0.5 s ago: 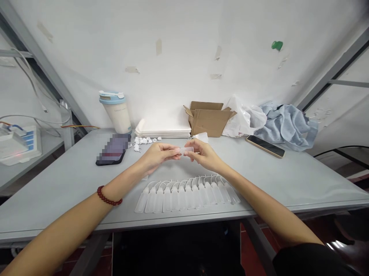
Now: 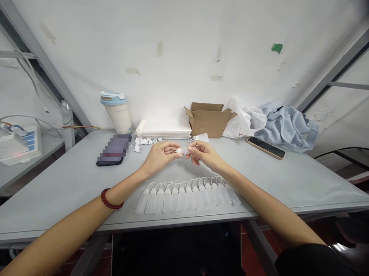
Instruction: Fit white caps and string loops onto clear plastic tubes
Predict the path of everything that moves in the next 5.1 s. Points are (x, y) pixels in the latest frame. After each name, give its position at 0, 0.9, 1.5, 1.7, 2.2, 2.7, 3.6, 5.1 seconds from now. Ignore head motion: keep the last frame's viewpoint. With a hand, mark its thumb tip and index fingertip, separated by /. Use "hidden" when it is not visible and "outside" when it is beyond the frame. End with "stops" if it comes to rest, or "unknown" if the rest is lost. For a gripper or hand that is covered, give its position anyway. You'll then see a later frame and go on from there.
clear plastic tube with loop: (189, 152) (190, 153) (189, 153) (189, 153) (186, 153) (187, 152) (191, 157) (196, 156)
small white cap: (179, 151) (180, 153) (179, 153) (180, 153) (178, 153) (180, 152) (183, 157) (188, 153)
left hand: (185, 155)/(181, 148) (184, 155)/(182, 158) (185, 154)/(181, 161) (184, 155)/(183, 162) (182, 148)/(181, 156) (184, 146)/(179, 162) (186, 160)/(181, 166) (142, 155)/(143, 156)
right hand: (187, 147)/(189, 151) (188, 143)/(193, 155) (186, 152)/(183, 153) (186, 150)/(186, 156) (185, 155)/(180, 151) (186, 154)/(180, 149) (188, 152)/(191, 164) (193, 148)/(189, 147)

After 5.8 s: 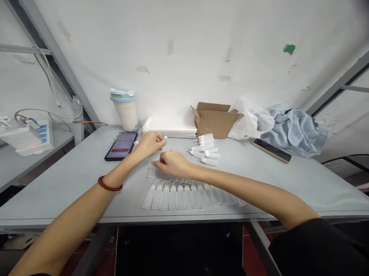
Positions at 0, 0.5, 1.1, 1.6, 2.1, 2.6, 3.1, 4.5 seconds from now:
clear plastic tube with loop: (151, 172) (155, 173) (188, 156) (200, 154) (199, 155) (198, 156) (198, 156) (199, 150)
small white cap: (165, 138) (168, 140) (175, 140) (189, 149) (190, 152) (190, 152) (190, 154) (191, 145)
left hand: (166, 143)/(164, 145) (171, 141)/(168, 141) (178, 137)/(175, 142) (191, 148)/(188, 150) (192, 151)/(189, 154) (192, 153)/(190, 153) (191, 152)/(186, 158) (189, 143)/(184, 150)
right hand: (154, 164)/(163, 169) (153, 168)/(164, 171) (183, 158)/(188, 158) (192, 154)/(197, 151) (191, 156)/(193, 152) (190, 157)/(191, 158) (189, 159)/(192, 155) (193, 152)/(195, 149)

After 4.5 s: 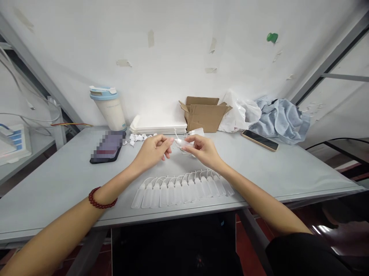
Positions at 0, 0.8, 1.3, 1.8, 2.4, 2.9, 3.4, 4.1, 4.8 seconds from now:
clear plastic tube with loop: (187, 145) (187, 148) (186, 149) (187, 148) (187, 148) (195, 143) (199, 142) (200, 145) (200, 145)
small white cap: (179, 141) (177, 147) (178, 149) (178, 148) (179, 150) (187, 144) hidden hidden hidden
small white cap: hidden hidden hidden hidden hidden hidden hidden (140, 148) (154, 151)
left hand: (176, 139)/(172, 147) (181, 148)/(180, 152) (181, 150)/(178, 161) (180, 146)/(177, 159) (181, 153)/(176, 163) (168, 142)/(169, 145) unknown
right hand: (181, 148)/(184, 145) (181, 151)/(184, 146) (183, 149)/(182, 149) (181, 150)/(181, 146) (185, 145)/(188, 152) (192, 136)/(192, 141) (197, 141)/(197, 139) (211, 156)/(218, 160) (229, 186)/(242, 189)

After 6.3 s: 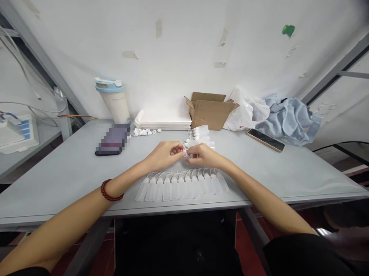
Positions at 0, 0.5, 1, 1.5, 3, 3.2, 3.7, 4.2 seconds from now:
clear plastic tube with loop: (191, 158) (191, 158) (191, 158) (191, 158) (191, 157) (190, 156) (190, 149) (191, 147)
left hand: (186, 153)/(185, 155) (185, 154)/(183, 156) (183, 156)/(187, 156) (184, 154)/(183, 158) (184, 156)/(185, 158) (184, 152)/(180, 158) (185, 148)/(181, 154) (185, 146)/(182, 154)
right hand: (187, 160)/(194, 162) (184, 162)/(187, 163) (185, 162)/(188, 163) (184, 162)/(187, 162) (185, 162)/(186, 162) (184, 159)/(187, 162) (188, 149)/(186, 151) (189, 145)/(187, 152)

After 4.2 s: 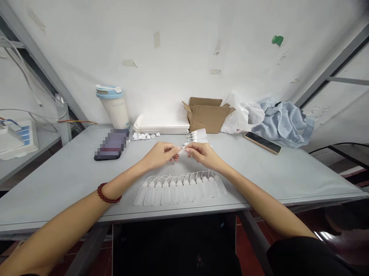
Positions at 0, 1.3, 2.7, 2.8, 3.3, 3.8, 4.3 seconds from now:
clear plastic tube with loop: (189, 151) (204, 138) (204, 140) (204, 140) hidden hidden hidden
clear plastic tube with loop: (221, 186) (221, 186) (228, 181) (227, 176) (194, 156) (190, 162) (190, 162)
small white cap: (182, 150) (197, 137) hidden hidden hidden hidden hidden
small white cap: hidden (136, 136) (155, 153) (156, 153) (178, 151) (184, 154) (183, 157)
left hand: (183, 149)/(180, 158) (139, 136)/(135, 140) (156, 157)/(156, 154) (155, 157)/(156, 154) (180, 154)/(180, 149) (186, 156)/(183, 148) (185, 159)/(181, 153)
right hand: (187, 149)/(186, 155) (201, 136)/(202, 135) (223, 181)/(230, 177) (222, 176)/(228, 174) (187, 160)/(189, 159) (182, 166)/(191, 166) (183, 164)/(193, 164)

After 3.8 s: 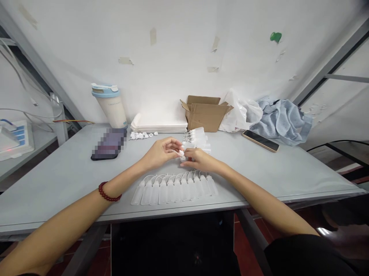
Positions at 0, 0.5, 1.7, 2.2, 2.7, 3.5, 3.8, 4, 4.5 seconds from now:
clear plastic tube with loop: (187, 161) (187, 161) (188, 161) (187, 161) (187, 161) (187, 155) (188, 152) stops
left hand: (183, 155)/(181, 147) (183, 157)/(178, 152) (184, 156)/(181, 157) (181, 157)/(181, 160) (180, 160)/(180, 161) (182, 154)/(177, 160) (183, 151)/(180, 158) (183, 149)/(178, 159) (183, 152)/(181, 161)
right hand: (180, 165)/(189, 164) (181, 163)/(191, 163) (181, 163)/(189, 165) (182, 164)/(188, 165) (182, 164)/(188, 165) (184, 155)/(182, 155) (186, 150)/(183, 153) (185, 151)/(182, 149) (186, 146)/(196, 156)

